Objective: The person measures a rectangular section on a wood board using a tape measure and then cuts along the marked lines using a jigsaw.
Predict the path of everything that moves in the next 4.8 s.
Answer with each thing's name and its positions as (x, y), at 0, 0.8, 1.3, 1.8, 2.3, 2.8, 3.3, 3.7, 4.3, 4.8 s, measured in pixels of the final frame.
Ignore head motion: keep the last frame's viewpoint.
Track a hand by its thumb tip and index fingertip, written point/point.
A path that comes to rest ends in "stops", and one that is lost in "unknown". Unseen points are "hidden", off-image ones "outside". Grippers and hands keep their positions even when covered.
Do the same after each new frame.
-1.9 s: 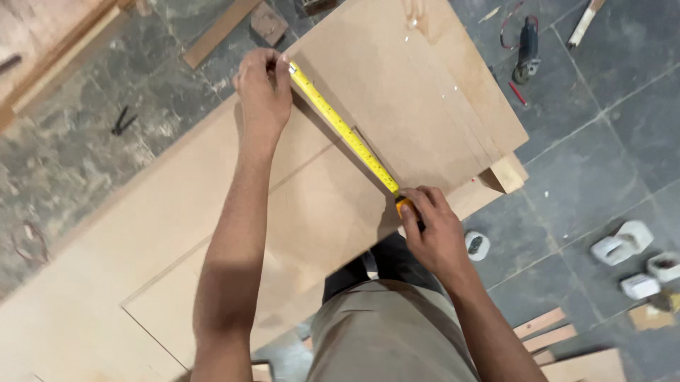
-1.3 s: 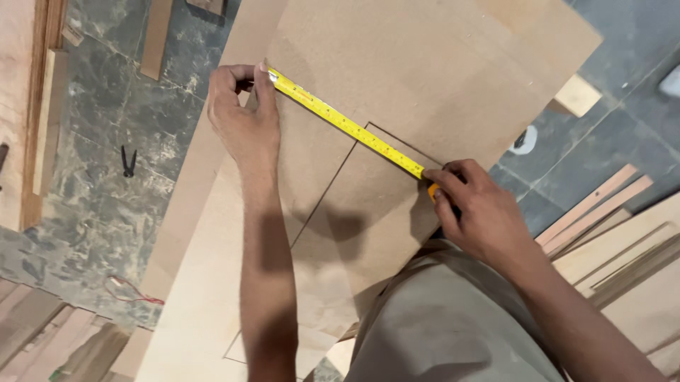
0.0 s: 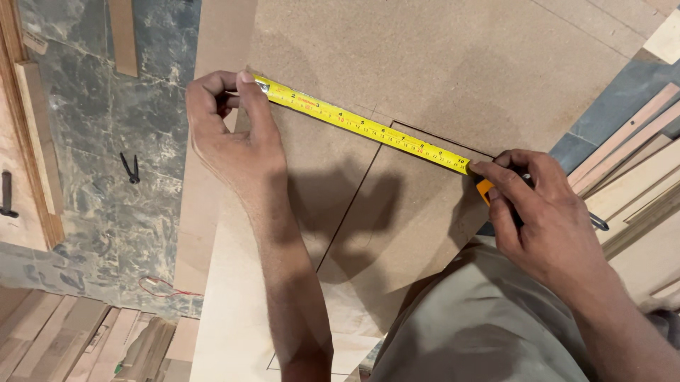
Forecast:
left hand: (245, 76)/(246, 92) (234, 77)/(234, 77) (232, 78)/(235, 78) (230, 82)/(234, 83) (224, 106)/(239, 79) (226, 111)/(238, 79) (227, 114)/(237, 79) (227, 113)/(237, 76) (226, 112)/(236, 80) (234, 115)/(240, 74)

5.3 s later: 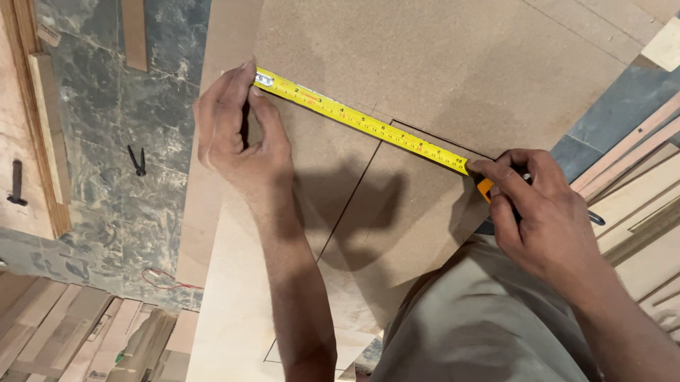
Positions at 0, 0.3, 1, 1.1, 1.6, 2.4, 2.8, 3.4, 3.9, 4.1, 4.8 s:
yellow and black tape measure: (491, 187) (493, 185) (491, 185) (490, 185) (488, 185) (498, 203) (570, 257) outside outside outside outside
left hand: (253, 94)/(248, 67) (250, 97)/(249, 67) (245, 99)/(243, 71) (243, 99)/(244, 72) (244, 98)/(246, 72) (214, 115)/(175, 93) (415, 170)/(366, 142) (473, 118)/(396, 102) outside outside (631, 11)/outside
right hand: (500, 197)/(479, 166) (502, 196)/(482, 164) (502, 198)/(481, 166) (501, 196)/(481, 165) (498, 195)/(479, 164) (501, 204)/(480, 176) (591, 253)/(579, 226) outside outside outside outside

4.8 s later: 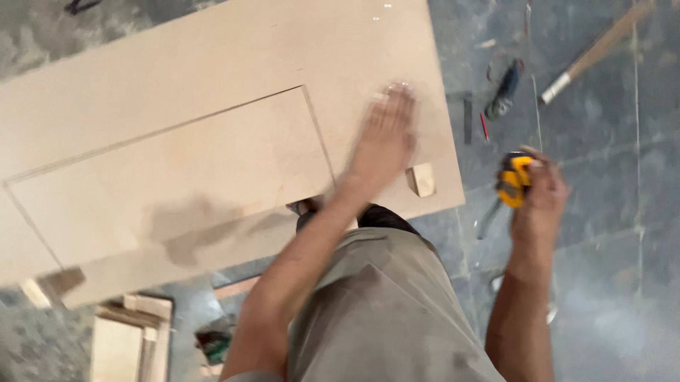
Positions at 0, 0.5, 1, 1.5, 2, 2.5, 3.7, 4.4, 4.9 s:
yellow and black tape measure: (515, 178) (344, 81) (334, 44) (320, 13) (291, 17) (142, 41) (139, 44) (144, 40) (119, 78)
left hand: (409, 136)/(408, 98) (290, 144)/(255, 120) (128, 314)/(106, 338) (337, 123)/(313, 87) (66, 316)/(40, 341) (163, 154)/(129, 122) (35, 169)/outside (41, 237)/(1, 241) (72, 238)/(33, 253)
right hand: (531, 164)/(520, 151) (334, 83)/(336, 52) (324, 49)/(328, 12) (311, 18)/outside (278, 17)/outside (132, 46)/(123, 11) (132, 49)/(122, 19) (143, 49)/(128, 17) (118, 90)/(95, 62)

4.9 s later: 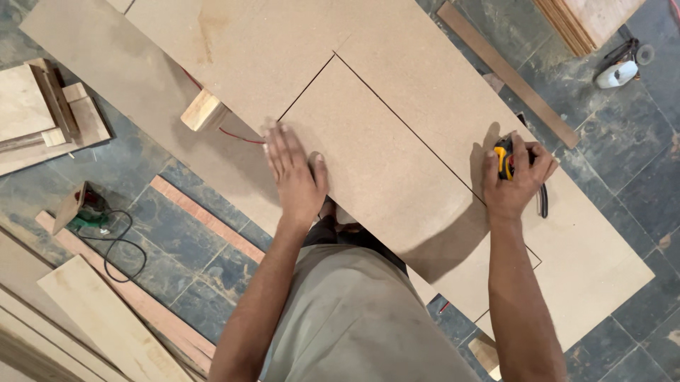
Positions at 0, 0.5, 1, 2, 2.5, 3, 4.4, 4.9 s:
yellow and black tape measure: (507, 158) (436, 126) (416, 103) (417, 105) (416, 102) (416, 103) (543, 188) (588, 231)
left hand: (318, 156)/(284, 129) (296, 157)/(263, 143) (296, 156)/(268, 142) (349, 123)/(326, 85) (349, 123)/(325, 84) (354, 101)/(333, 59) (442, 209)/(455, 170) (497, 261)/(515, 231)
right hand: (489, 154)/(512, 137) (423, 129)/(442, 102) (401, 105)/(421, 76) (399, 111)/(424, 83) (399, 106)/(420, 77) (401, 106)/(422, 76) (527, 188)/(555, 174) (572, 228)/(608, 220)

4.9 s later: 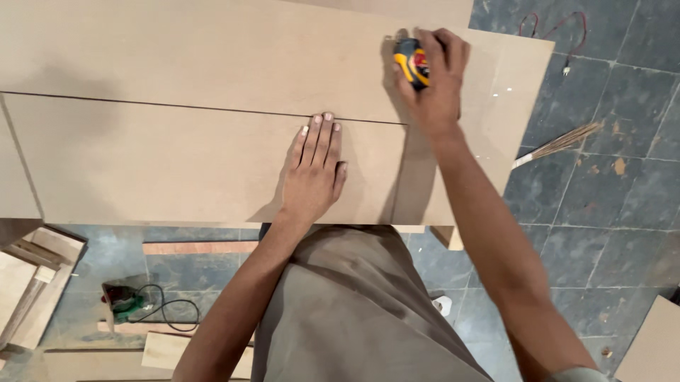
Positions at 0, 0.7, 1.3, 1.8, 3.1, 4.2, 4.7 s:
yellow and black tape measure: (412, 63) (430, 57) (430, 56) (429, 59) (431, 61) (63, 255) outside
left hand: (343, 165)/(334, 124) (387, 168)/(399, 135) (383, 175)/(396, 146) (385, 175)/(398, 146) (308, 154)/(284, 122) (113, 287)/(82, 282) outside
right hand: (399, 70)/(419, 34) (412, 59)/(441, 27) (411, 58)/(442, 23) (414, 64)/(445, 26) (411, 66)/(437, 32) (66, 260)/(31, 243) outside

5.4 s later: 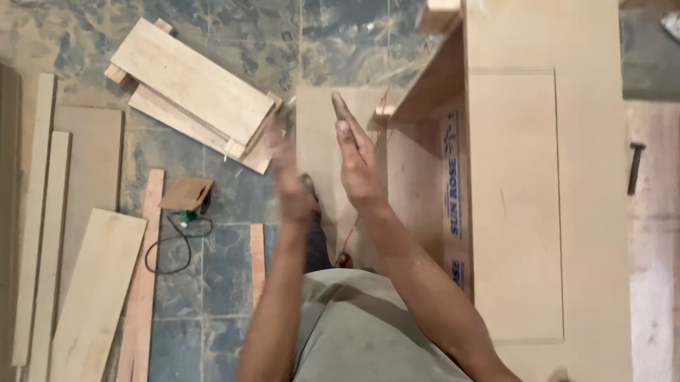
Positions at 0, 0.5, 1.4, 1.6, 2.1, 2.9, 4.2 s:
left hand: (276, 159)/(272, 132) (324, 18)/(339, 22) outside outside outside (366, 22)/(353, 20) (308, 53)/(304, 54)
right hand: (343, 128)/(338, 101) (362, 40)/(348, 52) outside outside outside (364, 49)/(351, 62) (364, 53)/(365, 49)

